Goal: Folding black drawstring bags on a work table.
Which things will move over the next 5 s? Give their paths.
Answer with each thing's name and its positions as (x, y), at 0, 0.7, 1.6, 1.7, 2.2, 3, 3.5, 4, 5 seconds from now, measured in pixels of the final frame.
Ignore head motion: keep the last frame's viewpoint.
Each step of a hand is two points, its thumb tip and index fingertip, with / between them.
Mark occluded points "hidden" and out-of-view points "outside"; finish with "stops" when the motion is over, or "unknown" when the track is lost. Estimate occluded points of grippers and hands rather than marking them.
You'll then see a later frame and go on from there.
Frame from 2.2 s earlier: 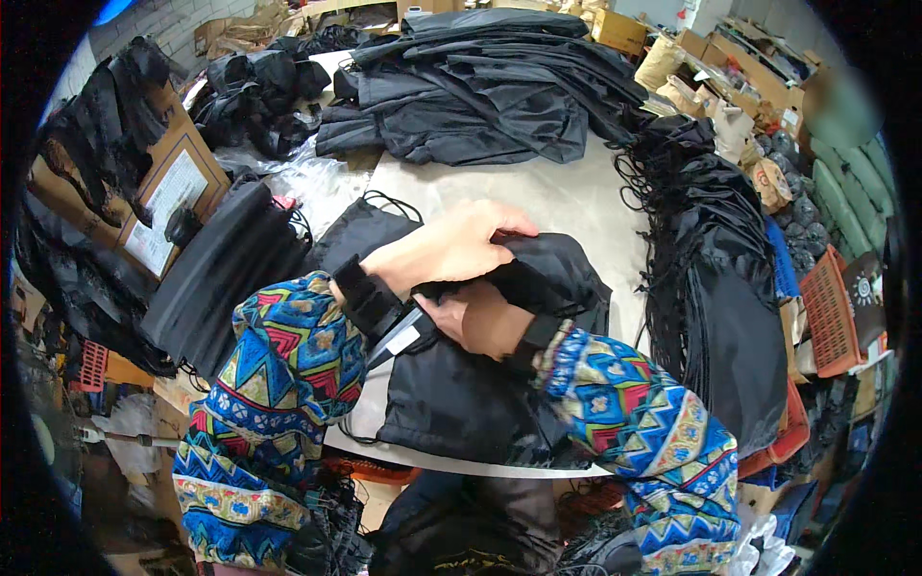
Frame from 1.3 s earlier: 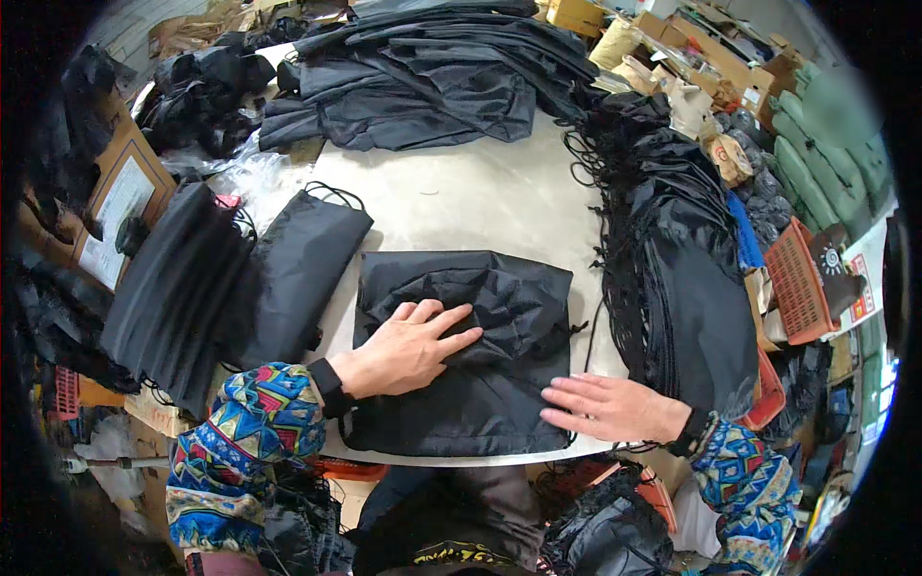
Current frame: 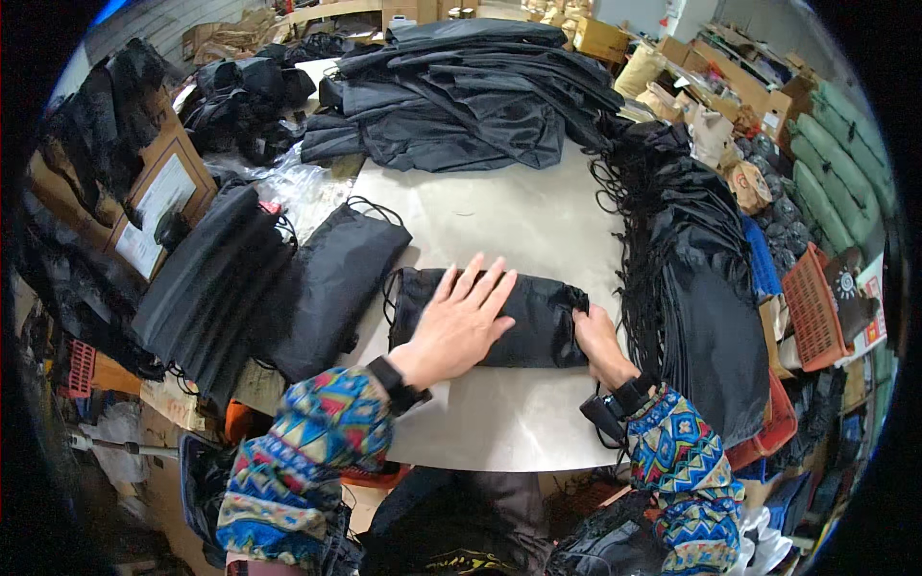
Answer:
black drawstring bag: (490, 320) (493, 317) (332, 294) (337, 298) (315, 295) (336, 276) stops
black drawstring bag: (709, 320) (709, 320) (709, 320) (709, 320) (709, 320) (635, 371) (595, 390) (534, 386) (490, 336)
left hand: (501, 324)/(503, 276) (477, 298)/(464, 278) (297, 282)/(281, 264) (311, 296)/(291, 259) (325, 330)/(291, 286) (469, 275)/(446, 236) (540, 328)/(533, 312) (412, 304)/(427, 287) (361, 444)/(378, 451)
right hand: (575, 308)/(575, 315) (520, 335)/(556, 293) (322, 304)/(318, 245) (325, 308)/(322, 251) (431, 296)/(433, 267) (533, 357)/(539, 357) (668, 370)/(670, 354) (696, 378)/(698, 365) (474, 320)/(465, 283)

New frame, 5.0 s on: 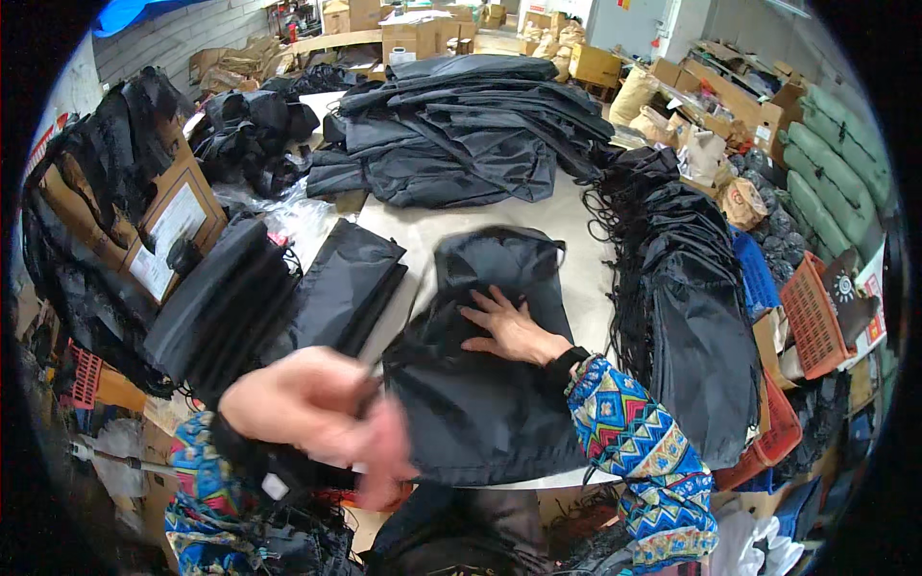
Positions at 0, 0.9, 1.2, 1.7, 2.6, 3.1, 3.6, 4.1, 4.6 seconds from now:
black drawstring bag: (483, 363) (490, 364) (487, 363) (477, 380) (483, 396) (497, 419) (485, 415) (488, 414) (483, 408)
left hand: (363, 452)/(378, 460) (435, 392)/(428, 380) (404, 322)/(391, 300) (397, 292)/(398, 275) (424, 326)/(460, 280) (550, 421)/(593, 336) (478, 393)/(529, 356) (493, 406)/(533, 380) (488, 410)/(524, 394)
right hand: (470, 350)/(461, 315) (525, 405)/(543, 395) (533, 333)/(545, 318) (556, 316)/(551, 310) (513, 394)/(495, 379) (524, 399)/(507, 373) (543, 432)/(528, 410) (583, 455)/(556, 440) (573, 459)/(559, 440)

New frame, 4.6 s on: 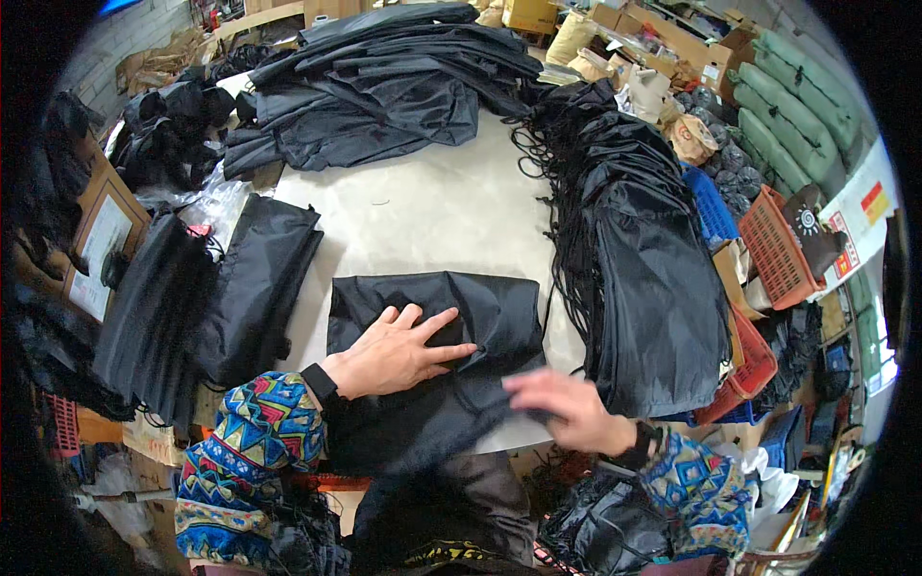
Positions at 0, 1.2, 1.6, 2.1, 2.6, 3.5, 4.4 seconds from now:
black drawstring bag: (432, 369) (433, 311) (415, 311) (251, 270) (261, 302) (235, 278) (236, 275)
black drawstring bag: (655, 295) (655, 295) (655, 295) (655, 295) (655, 295) (674, 299) (591, 388)
left hand: (438, 369)/(474, 348) (422, 291)/(411, 274) (387, 295)/(379, 283) (209, 264)/(200, 262) (285, 326)/(240, 295) (256, 339)/(229, 285) (523, 355)/(529, 348)
right hand: (535, 416)/(515, 397) (510, 269)/(523, 275) (500, 277)/(516, 253) (311, 242)/(305, 198) (255, 308)/(244, 250) (651, 259)/(655, 276) (620, 375)/(666, 346)

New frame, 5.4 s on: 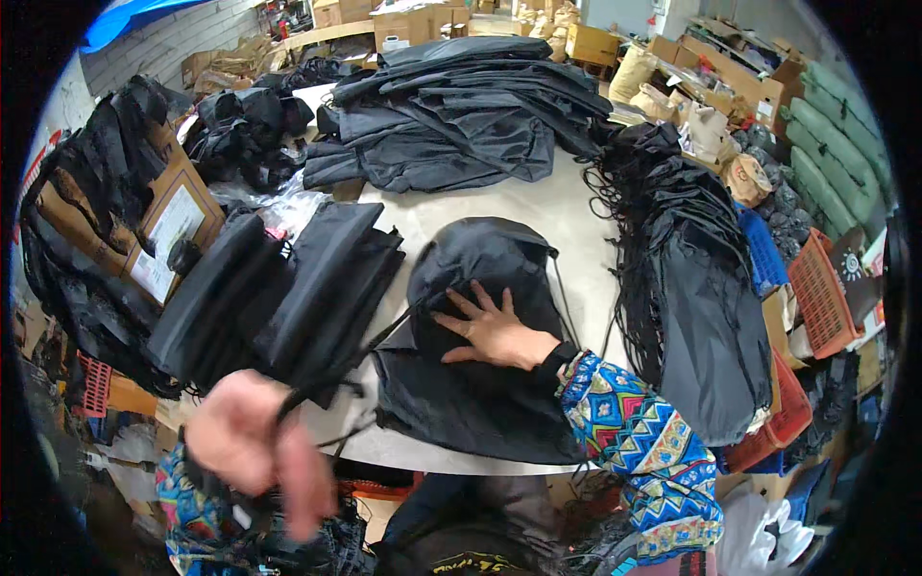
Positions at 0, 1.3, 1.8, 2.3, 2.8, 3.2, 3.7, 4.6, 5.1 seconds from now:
black drawstring bag: (483, 348) (463, 375) (474, 364) (473, 361) (475, 355) (486, 373) (481, 383) (484, 383) (488, 348)
left hand: (256, 470)/(304, 500) (459, 382)/(446, 375) (479, 306)/(461, 290) (469, 357)/(462, 353) (393, 306)/(402, 295) (468, 278)/(462, 231) (479, 347)/(494, 336) (470, 360)/(526, 345) (475, 350)/(508, 325)
right hand: (447, 364)/(438, 316) (533, 275)/(524, 290) (514, 280)/(516, 286) (495, 350)/(507, 347) (548, 286)/(544, 280) (573, 305)/(559, 298) (568, 393)/(540, 379) (598, 409)/(570, 396) (557, 333)/(557, 349)

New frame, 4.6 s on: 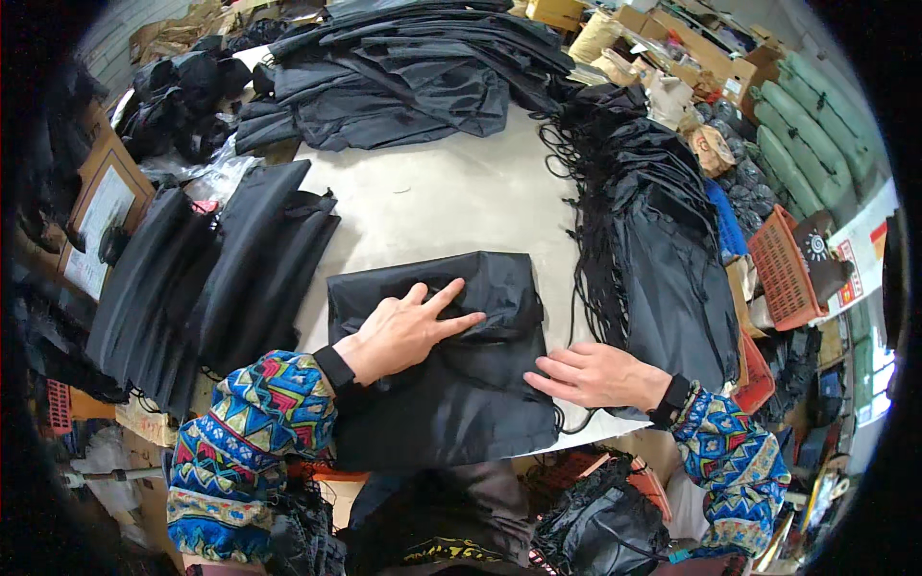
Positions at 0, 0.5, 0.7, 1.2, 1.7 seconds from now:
black drawstring bag: (439, 360) (441, 320) (437, 312) stops
left hand: (423, 332)/(484, 314) (428, 322)/(464, 292) (297, 252)/(370, 281) (386, 287)/(390, 247) (409, 292)/(396, 280)
right hand: (565, 385)/(535, 371) (519, 302)/(518, 318) (517, 282)/(515, 296) (519, 261)/(532, 271) (519, 246)/(533, 236)

